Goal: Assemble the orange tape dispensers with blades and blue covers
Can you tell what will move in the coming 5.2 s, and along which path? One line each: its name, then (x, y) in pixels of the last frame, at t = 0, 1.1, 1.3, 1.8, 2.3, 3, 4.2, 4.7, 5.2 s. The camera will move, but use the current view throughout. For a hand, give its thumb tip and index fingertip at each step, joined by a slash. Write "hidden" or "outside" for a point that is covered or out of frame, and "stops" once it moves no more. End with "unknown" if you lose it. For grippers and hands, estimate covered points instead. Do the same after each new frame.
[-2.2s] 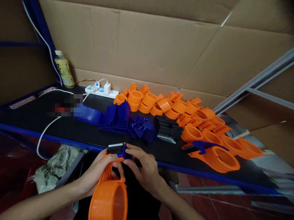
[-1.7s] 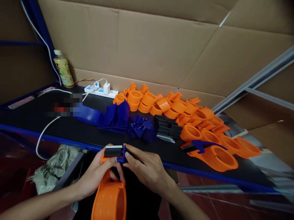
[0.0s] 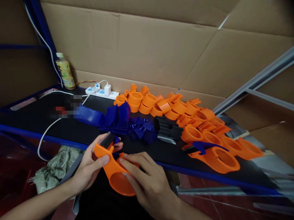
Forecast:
orange tape dispenser body: (115, 170) (111, 176) (113, 173) (118, 166) (121, 172) (111, 176) (115, 171) (115, 126) (104, 93)
small blue side clip: (116, 141) (101, 144) (99, 142) (99, 146) (102, 155) (98, 193) (106, 186) (86, 118) hidden
curved blue cover: hidden (123, 111) (122, 106) (116, 144) (121, 150) (126, 181) (131, 174) (104, 111) (98, 85)
left hand: (107, 155)/(110, 135) (104, 144)/(117, 143) (102, 139)/(117, 139) (101, 144)/(108, 136) (109, 155)/(105, 135) (110, 206)/(114, 153) (118, 192)/(118, 148) (86, 138)/(95, 128) (114, 152)/(126, 157)
right hand: (129, 171)/(120, 162) (127, 108)/(129, 99) (130, 103)/(129, 94) (124, 153)/(120, 147) (129, 160)/(123, 153) (126, 170)/(130, 161) (130, 163)/(129, 157) (124, 113)/(116, 109) (104, 87)/(105, 84)

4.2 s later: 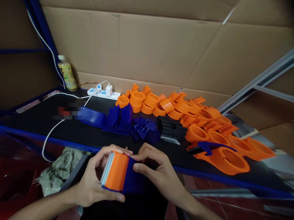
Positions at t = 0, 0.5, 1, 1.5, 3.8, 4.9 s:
orange tape dispenser body: (119, 174) (117, 129) (105, 94) (103, 101) (109, 101) (109, 101)
orange tape dispenser body: hidden hidden hidden hidden (223, 111) (130, 177)
small blue side clip: (109, 189) (88, 120) hidden hidden hidden hidden
curved blue cover: (135, 177) (106, 114) (99, 87) (100, 93) (107, 95) (107, 95)
left hand: (122, 195)/(121, 149) (88, 140)/(97, 130) (116, 154)/(129, 159) (122, 159)/(133, 167) (131, 165)/(137, 170) (118, 149)/(126, 139)
right hand: (133, 165)/(132, 159) (125, 114)/(117, 110) (105, 88)/(106, 85) (110, 91)/(107, 91) (220, 106)/(218, 105) (145, 183)/(138, 166)

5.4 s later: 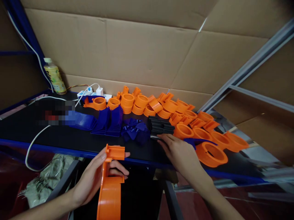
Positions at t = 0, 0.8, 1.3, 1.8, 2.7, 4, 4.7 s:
orange tape dispenser body: (111, 186) (117, 190) (120, 191) (117, 193) (120, 194) (103, 192) (102, 192)
serrated metal blade: (155, 137) (128, 156) (123, 155) (125, 157) (121, 153) (108, 149) (111, 149)
black plastic roller: hidden hidden hidden (169, 126) (122, 159) (108, 154) (110, 154)
left hand: (107, 150)/(123, 152) (115, 156)/(126, 156) (118, 160)/(127, 160) (117, 157)/(132, 163) (116, 159)/(125, 158) (113, 157)/(115, 158) (114, 156)/(117, 157)
right hand: (159, 140)/(157, 137) (136, 157)/(132, 155) (130, 157)/(125, 156) (172, 125)/(168, 123) (127, 162)/(125, 162) (136, 179)/(114, 173) (135, 130)/(131, 126)

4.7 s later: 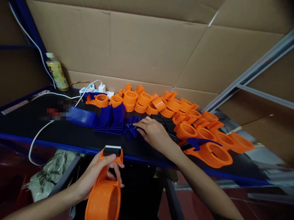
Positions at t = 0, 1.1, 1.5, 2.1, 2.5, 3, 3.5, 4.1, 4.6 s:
orange tape dispenser body: (105, 189) (104, 187) (105, 190) (103, 194) (103, 194) (106, 195) (107, 194) (122, 189) (108, 181)
serrated metal blade: (113, 147) (108, 141) (111, 145) (114, 147) (113, 147) (113, 148) (112, 149) (116, 145) (105, 145)
black plastic roller: (112, 152) (108, 146) (111, 149) (113, 152) (112, 151) (113, 153) (111, 154) (117, 151) (108, 148)
small blue side clip: (135, 127) (119, 153) (120, 153) (122, 156) (121, 155) (121, 156) (120, 158) (128, 153) (117, 151)
left hand: (116, 154)/(119, 156) (110, 146)/(119, 154) (114, 150)/(118, 162) (115, 153)/(124, 166) (113, 151)/(122, 174) (116, 156)/(119, 158) (116, 158)/(114, 155) (107, 157)/(121, 144) (104, 164)/(107, 141)
right hand: (138, 128)/(133, 125) (125, 158)/(116, 147) (125, 159)/(119, 148) (127, 163)/(127, 162) (127, 162)/(127, 163) (127, 162)/(127, 165) (127, 164)/(121, 155) (133, 159)/(126, 148) (105, 215)/(112, 173)

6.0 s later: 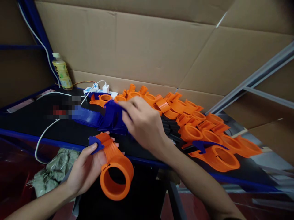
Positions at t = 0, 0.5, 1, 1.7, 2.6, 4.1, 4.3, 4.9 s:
orange tape dispenser body: (114, 168) (118, 170) (106, 166) (106, 162) (104, 97) (104, 103) (104, 102) (107, 102)
small blue side clip: (95, 144) (97, 148) (91, 175) (97, 179) (89, 97) hidden hidden hidden
curved blue cover: (112, 114) (115, 146) (121, 170) (123, 167) (100, 88) (100, 98) (101, 96) (104, 97)
left hand: (96, 140)/(107, 130) (100, 147)/(103, 131) (102, 175)/(103, 138) (111, 178)/(108, 141) (105, 146)/(117, 140) (117, 155)/(126, 157) (116, 151)/(124, 152) (117, 149)/(124, 151)
right hand: (125, 111)/(120, 105) (126, 152)/(121, 149) (117, 164)/(116, 150) (122, 158)/(119, 149) (106, 90)/(102, 86) (106, 97)/(102, 95) (109, 95)/(106, 92) (195, 101)/(194, 100)

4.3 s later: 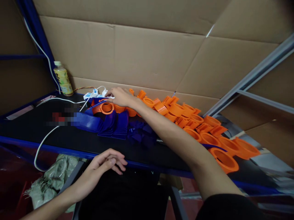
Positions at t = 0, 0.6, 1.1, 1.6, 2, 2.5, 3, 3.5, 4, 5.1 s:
orange tape dispenser body: hidden hidden (215, 123) (189, 142) (138, 179) (123, 187) (123, 188) (128, 188) (130, 193) (126, 196)
serrated metal blade: hidden hidden hidden hidden hidden hidden (163, 142) (163, 142) (131, 155) (133, 157)
left hand: (116, 156)/(124, 157) (117, 154)/(125, 156) (119, 154)/(126, 157) (120, 157)/(128, 158) (126, 162)/(130, 141) (124, 151)/(130, 150) (125, 152)/(130, 153) (130, 156)/(132, 151) (137, 170)/(137, 161) (132, 159)/(137, 161)
right hand: (109, 101)/(106, 98) (191, 104)/(191, 104) (207, 118)/(208, 116) unknown

